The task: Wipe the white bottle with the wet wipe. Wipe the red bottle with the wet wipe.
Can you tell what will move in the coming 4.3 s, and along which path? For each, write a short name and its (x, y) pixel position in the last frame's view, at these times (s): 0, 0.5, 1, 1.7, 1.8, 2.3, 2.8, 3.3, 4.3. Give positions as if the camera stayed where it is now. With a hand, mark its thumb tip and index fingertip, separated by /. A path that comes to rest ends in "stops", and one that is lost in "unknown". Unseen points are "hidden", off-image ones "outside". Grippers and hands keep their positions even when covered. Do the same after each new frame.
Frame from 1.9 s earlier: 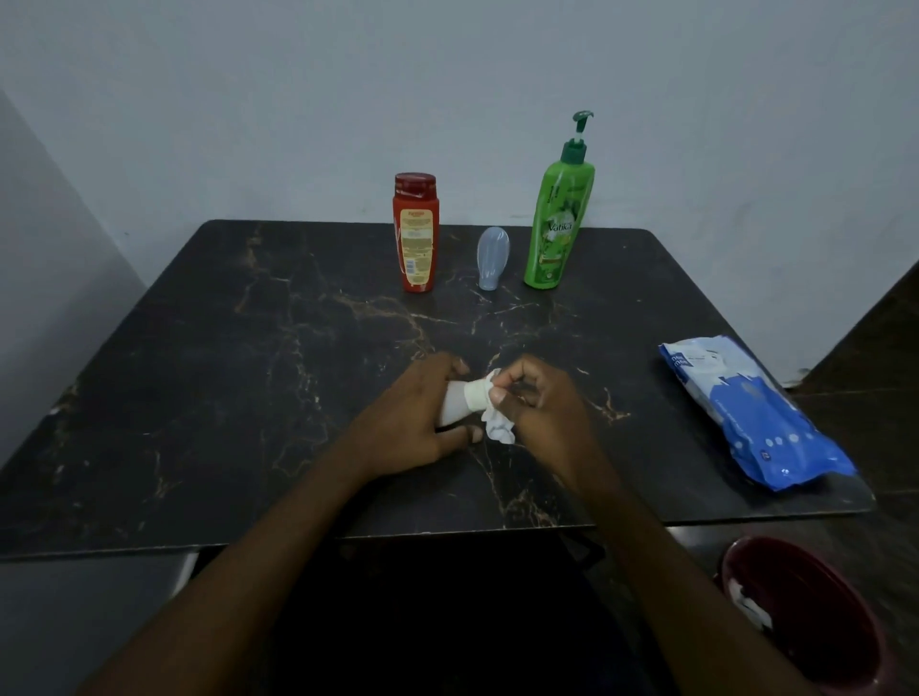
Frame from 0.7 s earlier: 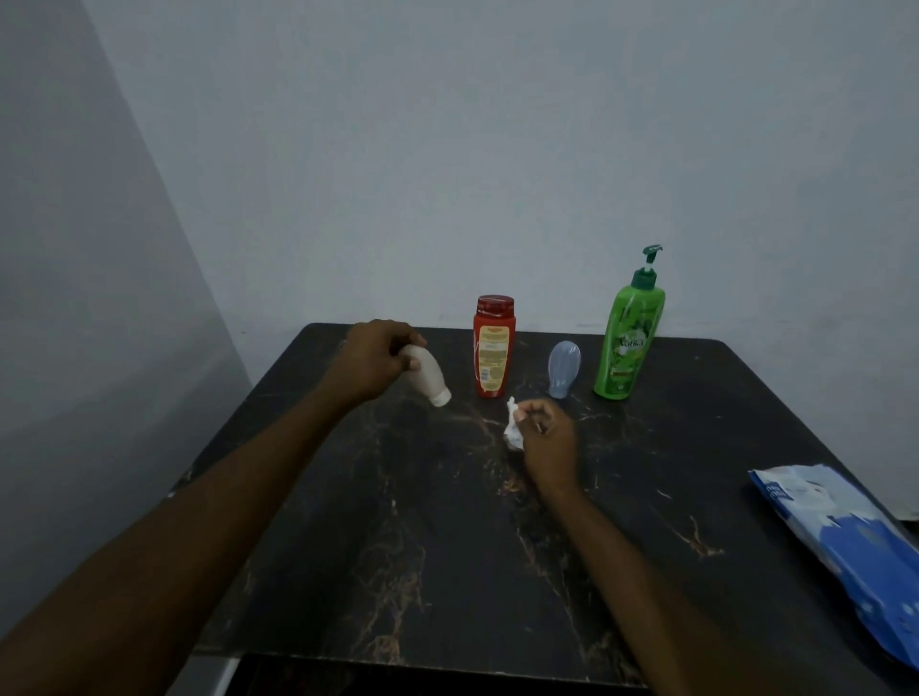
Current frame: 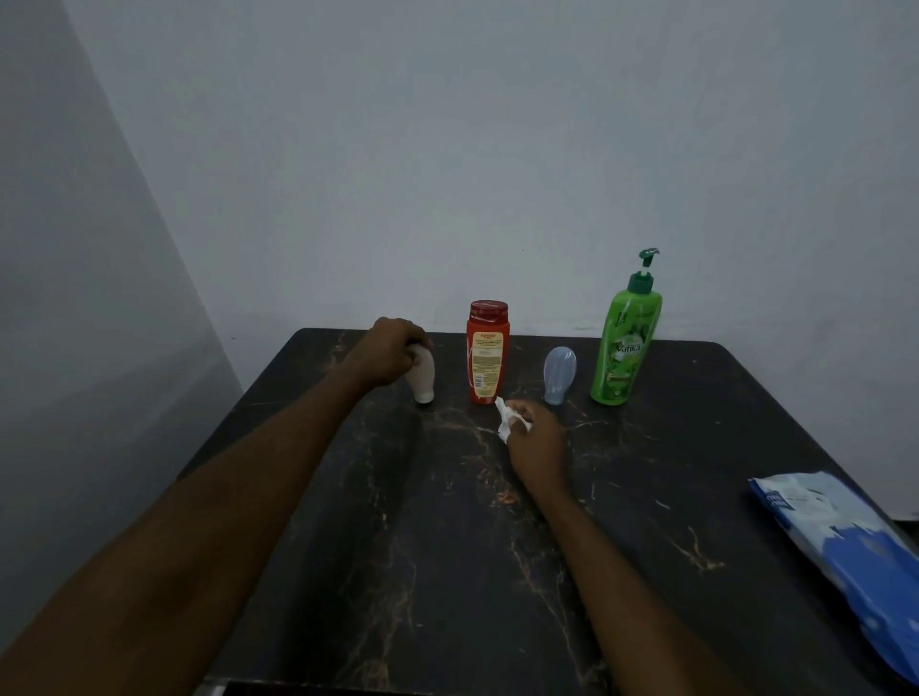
red bottle: (487, 353) (487, 353) (487, 353) (487, 353) (487, 354) (501, 401) (561, 525) (570, 543) (576, 550)
white wet wipe: (507, 419) (507, 420) (507, 419) (510, 418) (512, 419) (579, 458) (660, 547) (664, 549) (558, 581)
left hand: (412, 358)/(423, 343) (415, 360)/(428, 345) (424, 367)/(433, 341) (489, 327)/(501, 300) (487, 326)/(499, 304) (469, 359)/(461, 353) (505, 497)/(498, 476) (522, 578)/(519, 503) (532, 589)/(524, 514)
right hand: (514, 418)/(511, 405) (514, 416)/(511, 406) (512, 418)/(508, 408) (515, 416)/(508, 406) (518, 416)/(512, 403) (578, 479)/(583, 447) (658, 562)/(667, 566) (662, 567)/(672, 552) (566, 597)/(562, 564)

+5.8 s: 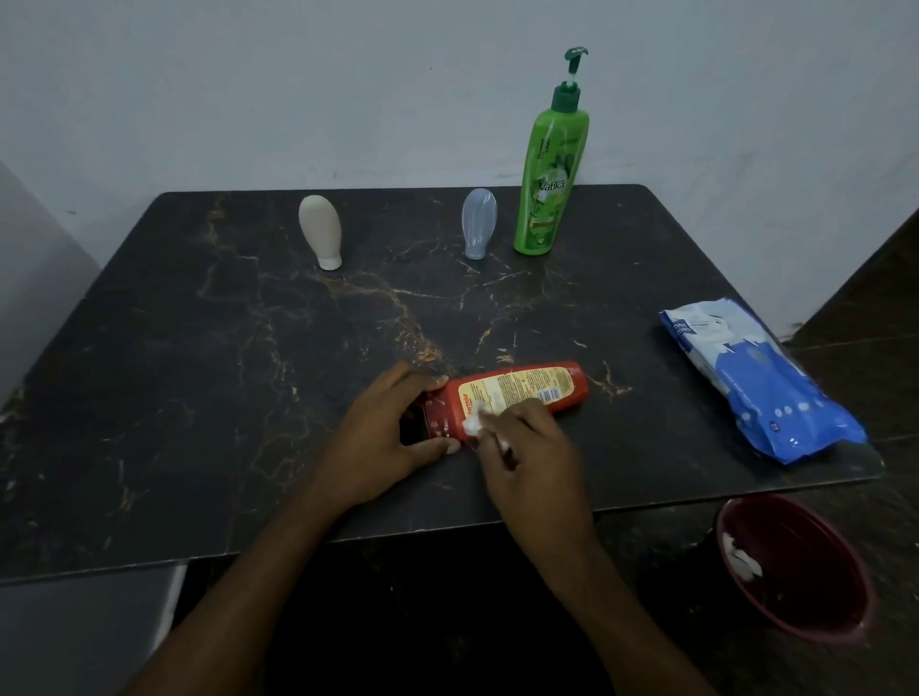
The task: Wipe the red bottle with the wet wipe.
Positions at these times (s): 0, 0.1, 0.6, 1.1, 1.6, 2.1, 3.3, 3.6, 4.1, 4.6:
white wet wipe: (475, 423) (522, 411) (467, 422) (578, 380) (468, 412) (515, 381) (496, 363) (444, 374) (454, 382) (569, 354)
left hand: (458, 442)/(445, 379) (459, 443)/(445, 378) (459, 443)/(447, 379) (459, 442)/(448, 377) (458, 444)/(447, 381) (460, 445)/(448, 380) (458, 448)/(442, 390) stops
right hand: (483, 434)/(479, 406) (526, 421)/(525, 396) (477, 433)/(474, 403) (584, 395)/(588, 385) (480, 417)/(473, 391) (523, 395)/(522, 376) (504, 369)/(498, 361) (460, 377)/(452, 380) (469, 401)/(460, 379) (579, 362)/(582, 359)

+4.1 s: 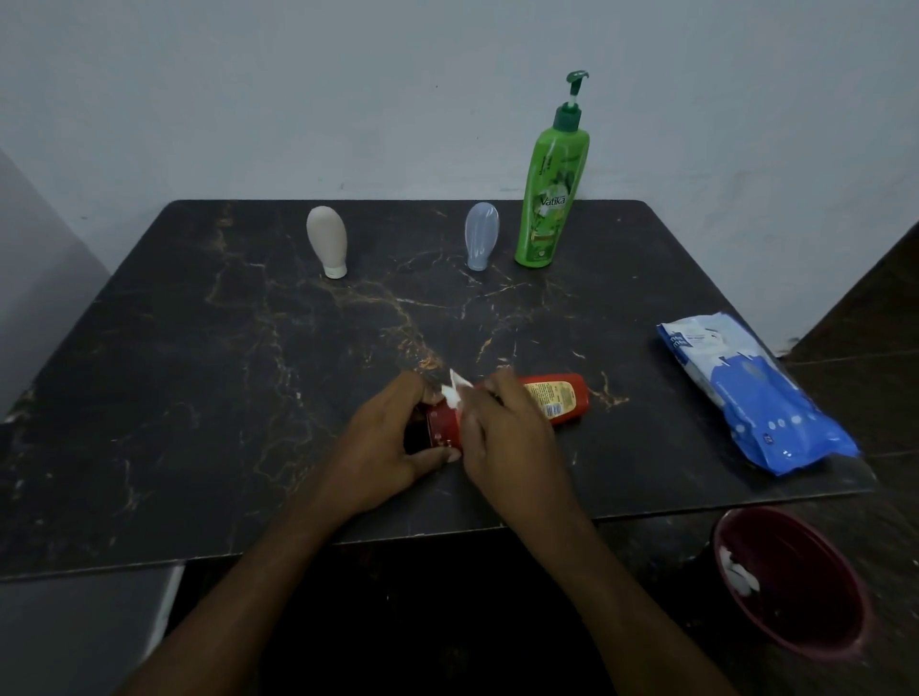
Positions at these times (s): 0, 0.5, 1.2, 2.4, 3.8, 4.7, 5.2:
white wet wipe: (455, 389) (568, 364) (577, 375) (571, 377) (465, 413) (473, 415) (463, 423)
left hand: (454, 454)/(436, 406) (457, 452)/(439, 402) (457, 454)/(439, 402) (439, 440)/(441, 386) (438, 445)/(450, 428) (462, 447)/(451, 388) (463, 456)/(450, 388)
right hand: (469, 408)/(461, 387) (577, 372)/(580, 369) (582, 394)/(583, 383) (581, 396)/(581, 381) (476, 437)/(465, 396) (478, 435)/(473, 406) (477, 450)/(468, 407)

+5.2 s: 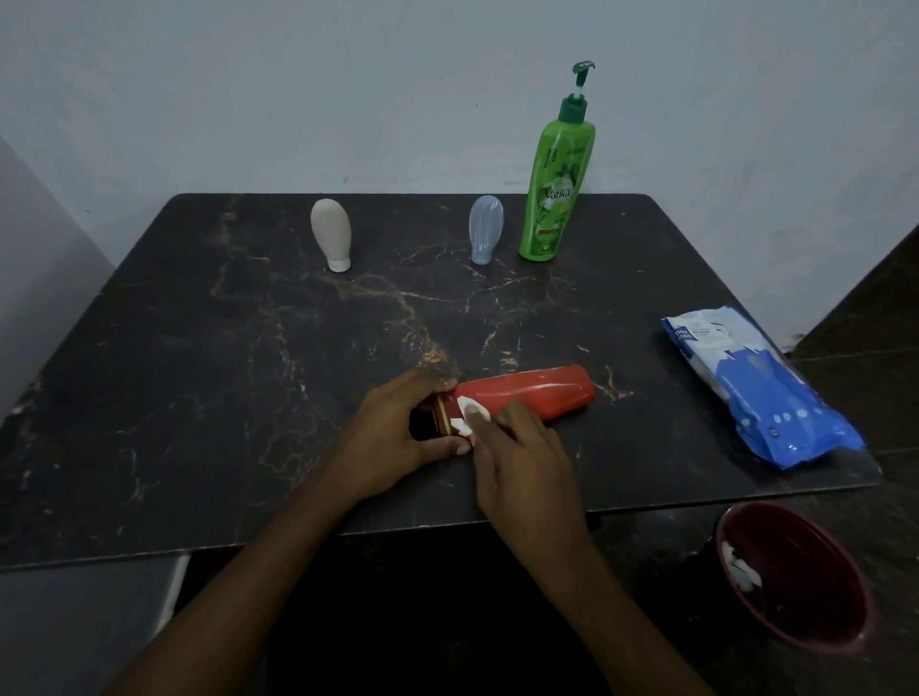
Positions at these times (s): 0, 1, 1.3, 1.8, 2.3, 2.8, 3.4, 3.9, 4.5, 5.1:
white wet wipe: (468, 416) (512, 396) (540, 385) (581, 386) (482, 413) (512, 387) (538, 383) (590, 370) (567, 362) (468, 378)
left hand: (467, 449)/(454, 381) (471, 447)/(451, 389) (471, 446)/(451, 388) (471, 447)/(451, 391) (475, 451)/(454, 394) (474, 449)/(456, 394) (473, 454)/(459, 394) (459, 441)/(453, 395) (458, 438)/(452, 397) (449, 429)/(458, 395)
right hand: (482, 443)/(473, 400) (524, 419)/(514, 386) (546, 402)/(542, 370) (592, 396)/(583, 374) (490, 419)/(480, 401) (529, 406)/(517, 386) (552, 393)/(547, 383) (599, 375)/(600, 363) (583, 382)/(576, 354) (484, 408)/(470, 379)

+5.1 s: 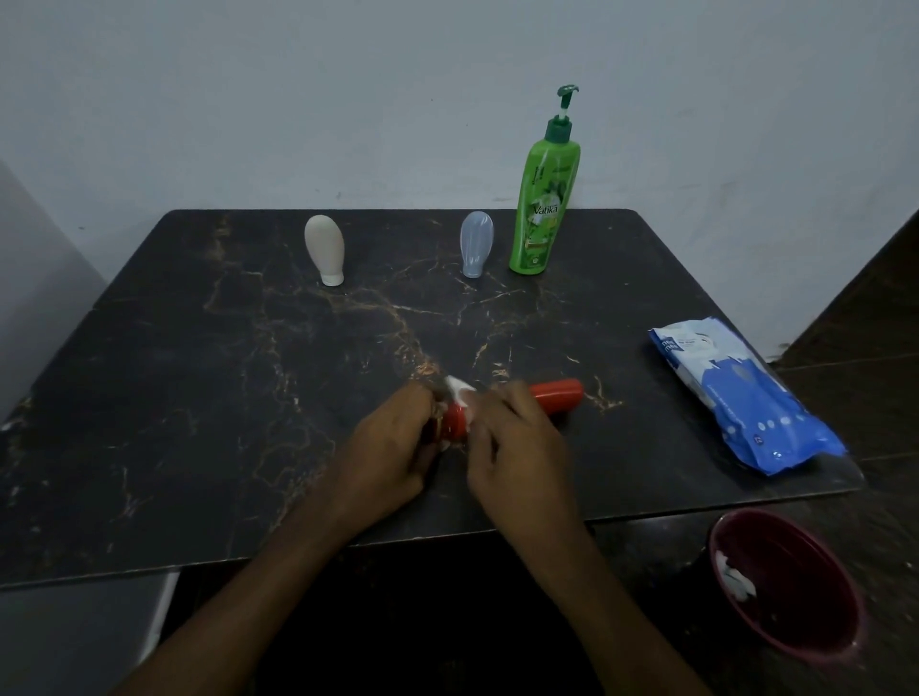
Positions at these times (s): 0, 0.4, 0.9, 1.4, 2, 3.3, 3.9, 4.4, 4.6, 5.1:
red bottle: (503, 405) (496, 410) (500, 406) (493, 410) (492, 413) (493, 397) (451, 395) (414, 426) (425, 419) (449, 400)
white wet wipe: (459, 389) (522, 394) (457, 418) (533, 400) (565, 400) (456, 407) (512, 396) (430, 471) (495, 424) (512, 397)
left hand: (441, 440)/(450, 406) (432, 438)/(437, 412) (426, 436)/(444, 419) (426, 437)/(438, 421) (434, 437)/(442, 416) (435, 433)/(436, 403) (399, 375)/(378, 341) (442, 366)/(434, 361) (461, 420)/(431, 356) (471, 418)/(455, 356)
right hand: (476, 418)/(462, 390) (527, 411)/(519, 370) (472, 450)/(456, 397) (539, 421)/(529, 380) (565, 412)/(569, 389) (466, 418)/(453, 377) (522, 380)/(512, 384) (434, 458)/(431, 449) (501, 419)/(497, 415) (519, 406)/(516, 376)

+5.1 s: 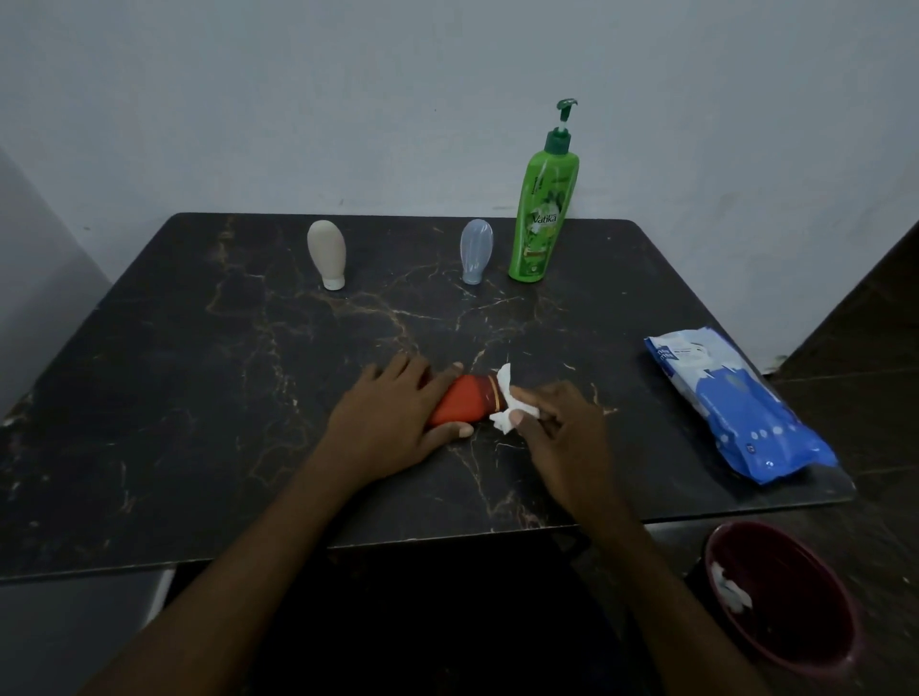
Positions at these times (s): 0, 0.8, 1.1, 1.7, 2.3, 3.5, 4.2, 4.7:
white wet wipe: (508, 402) (488, 412) (480, 378) (484, 402) (519, 393) (502, 408) (493, 388) (489, 386)
left hand: (467, 422)/(453, 360) (473, 422)/(440, 379) (474, 424)/(439, 383) (474, 421)/(434, 380) (465, 420)/(435, 371) (467, 420)/(446, 386) (488, 425)/(443, 387) (490, 434)/(447, 386)
right hand: (515, 411)/(513, 381) (495, 424)/(487, 406) (485, 374)/(479, 368) (494, 414)/(483, 386) (529, 396)/(523, 386) (507, 409)/(497, 384) (498, 379)/(502, 357) (498, 374)/(494, 369)

